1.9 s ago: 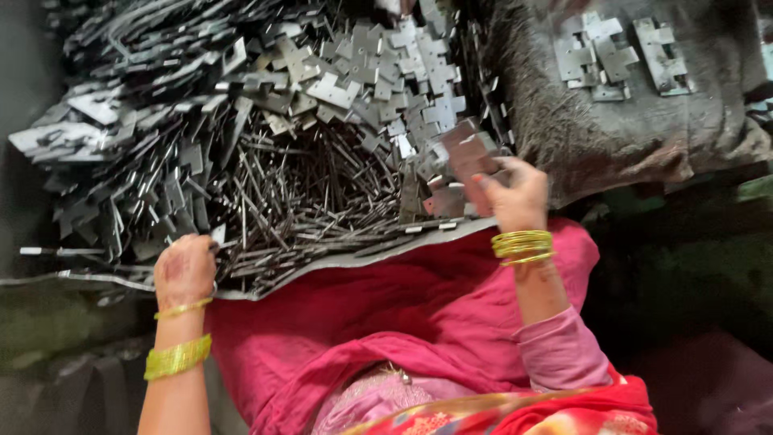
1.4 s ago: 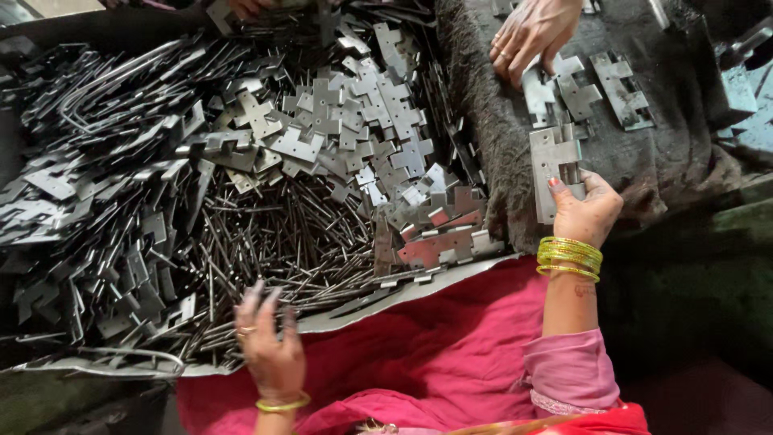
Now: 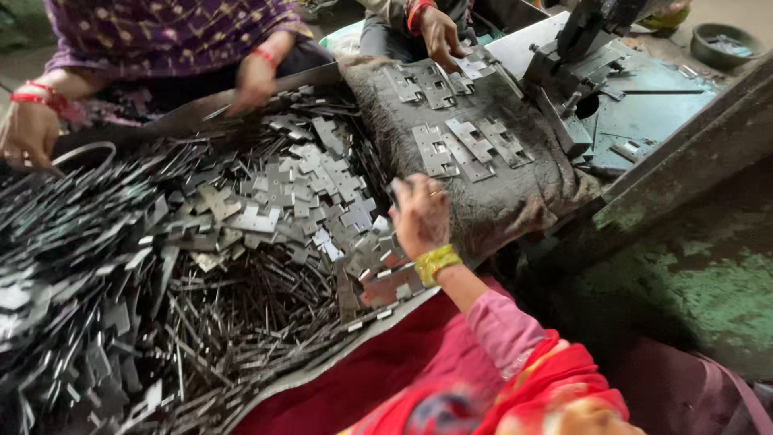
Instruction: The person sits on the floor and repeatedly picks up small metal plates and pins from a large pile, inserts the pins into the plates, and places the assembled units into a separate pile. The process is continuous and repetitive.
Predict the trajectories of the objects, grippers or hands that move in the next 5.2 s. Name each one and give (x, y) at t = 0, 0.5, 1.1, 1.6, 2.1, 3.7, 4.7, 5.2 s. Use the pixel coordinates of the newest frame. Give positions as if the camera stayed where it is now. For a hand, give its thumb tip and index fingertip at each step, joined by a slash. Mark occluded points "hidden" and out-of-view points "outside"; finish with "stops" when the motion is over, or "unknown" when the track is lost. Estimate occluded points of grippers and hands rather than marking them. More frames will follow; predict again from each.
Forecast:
bent metal rod: hidden hidden hidden (99, 400) (134, 270) (114, 291) (269, 238) (182, 301)
left hand: (379, 348)/(379, 342) (355, 341)/(357, 335) (275, 408)/(281, 398) (159, 371)/(157, 377) (148, 355)/(123, 367) (131, 355)/(113, 375) (122, 362)/(113, 382) (152, 351)/(150, 361)
right hand: (395, 206)/(400, 182) (327, 295)/(316, 279) (205, 365)/(180, 350) (249, 380)/(242, 372) (224, 303)/(199, 267) (189, 258)/(167, 253) (318, 246)/(272, 220) (62, 382)/(29, 364)

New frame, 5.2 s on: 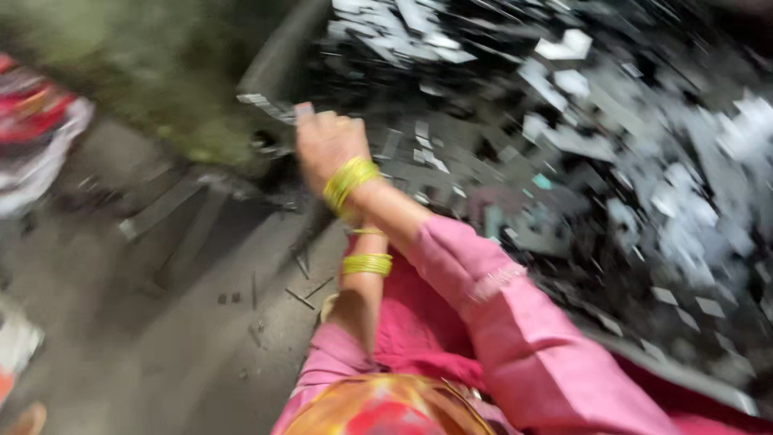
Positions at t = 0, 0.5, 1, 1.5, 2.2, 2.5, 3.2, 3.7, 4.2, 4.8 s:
bent metal rod: (459, 177) (353, 169) stops
steel hinge: hidden hidden hidden hidden hidden hidden hidden hidden (645, 230) (649, 330)
left hand: (360, 163)/(350, 165) (349, 195)/(321, 180) (550, 240)/(554, 235) (532, 236)/(531, 229) (467, 255)/(472, 251) (580, 236)/(578, 228) (501, 204)/(488, 195) (426, 212)/(423, 205) (448, 214)/(440, 206) (570, 299)/(567, 281)
right hand: (317, 145)/(311, 112) outside outside (593, 365)/(580, 331) (570, 231)/(572, 234) (651, 226)/(658, 229) (589, 242)/(585, 243) (575, 240)/(581, 245) (595, 211)/(596, 205) (628, 282)/(597, 268)

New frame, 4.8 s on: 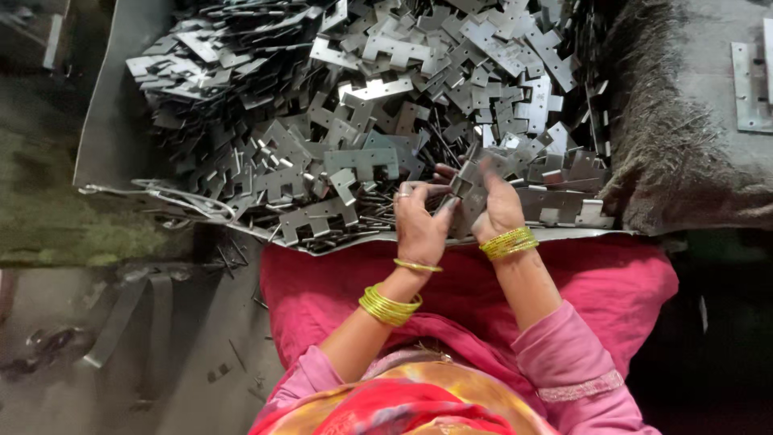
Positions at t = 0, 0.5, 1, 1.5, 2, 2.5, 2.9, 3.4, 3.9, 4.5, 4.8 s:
steel hinge: (471, 187) (490, 209) outside (761, 66) (761, 66) hidden hidden hidden hidden hidden hidden
steel hinge: hidden hidden hidden (462, 176) (444, 125) (637, 234) (527, 205) (494, 203) (474, 231) (757, 63) (752, 80)
steel hinge: hidden hidden hidden hidden hidden hidden hidden hidden hidden (433, 178) (471, 179)
left hand: (453, 201)/(444, 188) (447, 189)/(458, 172) (387, 162)/(393, 159) (409, 219)/(410, 202) (389, 189)/(392, 177) (527, 174)/(526, 170) (435, 130)/(434, 122) (484, 174)/(473, 146) (463, 209)/(460, 206) (422, 153)/(417, 147) (464, 167)/(456, 163)
right hand: (493, 162)/(467, 165) (509, 219)/(505, 201) (695, 60)/(735, 49) (477, 151)/(466, 158) (458, 126)/(460, 129) (647, 202)/(635, 192) (530, 184)/(522, 179) (515, 179)/(489, 171) (495, 238)/(499, 217) (722, 88)/(769, 78) (506, 182)/(494, 168)

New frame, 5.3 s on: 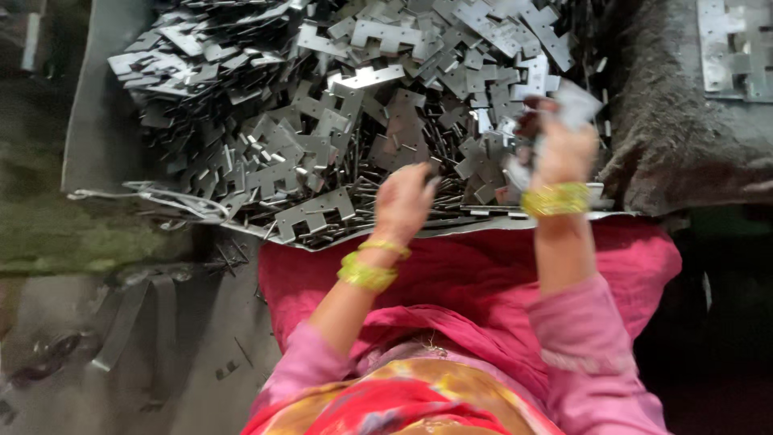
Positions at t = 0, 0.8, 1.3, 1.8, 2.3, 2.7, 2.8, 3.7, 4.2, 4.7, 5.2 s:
steel hinge: (556, 127) (568, 181) (606, 221) (686, 181) outside (743, 56) stops
steel hinge: hidden hidden hidden (713, 235) outside outside outside hidden hidden hidden hidden
steel hinge: hidden hidden hidden hidden hidden hidden hidden (430, 148) (481, 123) (633, 179) (514, 198)
left hand: (435, 176)/(427, 169) (577, 121)/(573, 98) (462, 168)/(452, 147) (680, 162)/(667, 155) (733, 107)/(739, 73) (702, 108)/(707, 59) (664, 125)/(664, 82) (400, 206)/(397, 200) (411, 201)/(406, 202) (474, 161)/(459, 143) (402, 147)/(400, 141)
right hand: (541, 108)/(530, 112) (585, 187)/(586, 184) (601, 196)/(596, 198) (678, 220)/(696, 206) outside (765, 89)/outside (769, 90)/outside (445, 153)/(446, 153) (490, 124)/(501, 134) (648, 145)/(629, 144) (517, 181)/(510, 172)

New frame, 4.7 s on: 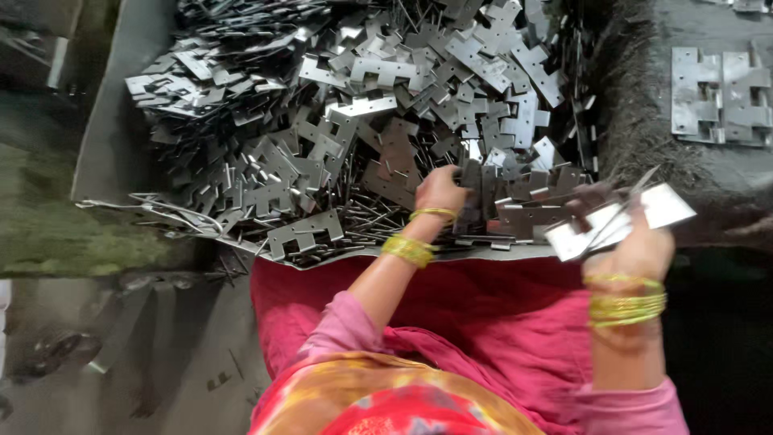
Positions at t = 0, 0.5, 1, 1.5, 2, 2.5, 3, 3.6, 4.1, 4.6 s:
steel hinge: (618, 222) (502, 231) (473, 232) (459, 225) (471, 221) (741, 79) hidden hidden hidden hidden
steel hinge: hidden hidden hidden hidden hidden hidden hidden (451, 177) (558, 141) (473, 216)
left hand: (465, 190)/(451, 172) (394, 172)/(393, 166) (417, 192)/(407, 182) (452, 245)/(436, 221) (413, 171)/(411, 157) (410, 163)/(409, 153) (391, 184)/(396, 169) (344, 184)/(342, 175) (431, 193)/(431, 193) (375, 224)/(374, 207)
right hand: (634, 190)/(615, 186) (506, 214)/(498, 205) (486, 212)/(468, 202) (459, 214)/(451, 203) (484, 242)/(487, 225) (727, 124)/(745, 126) unknown

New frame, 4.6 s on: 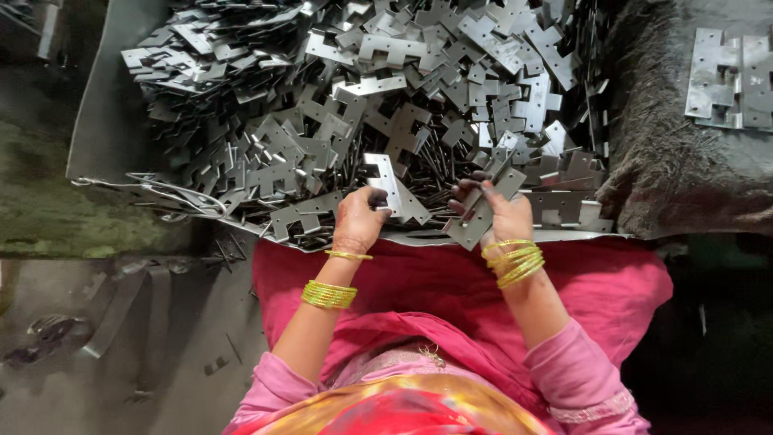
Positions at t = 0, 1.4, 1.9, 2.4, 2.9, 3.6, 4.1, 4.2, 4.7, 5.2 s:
steel hinge: (486, 203) (537, 197) (505, 218) (501, 202) (486, 196) (435, 228) (516, 209) (627, 131) (757, 3) outside
left hand: (386, 211)/(385, 194) (411, 199)/(411, 197) (403, 177)/(405, 167) (395, 181)/(390, 158) (432, 172)/(432, 159) (428, 238)/(427, 228) (426, 176)/(425, 165) (396, 155)/(397, 151) (410, 153)/(403, 150) (423, 213)/(421, 209)
right hand: (487, 182)/(479, 177) (557, 187)/(539, 180) (513, 198)/(498, 195) (509, 184)/(492, 179) (507, 171)/(471, 175) (447, 202)/(444, 191) (510, 223)/(512, 210) (595, 161)/(599, 158) (719, 27)/outside (525, 171)/(517, 163)

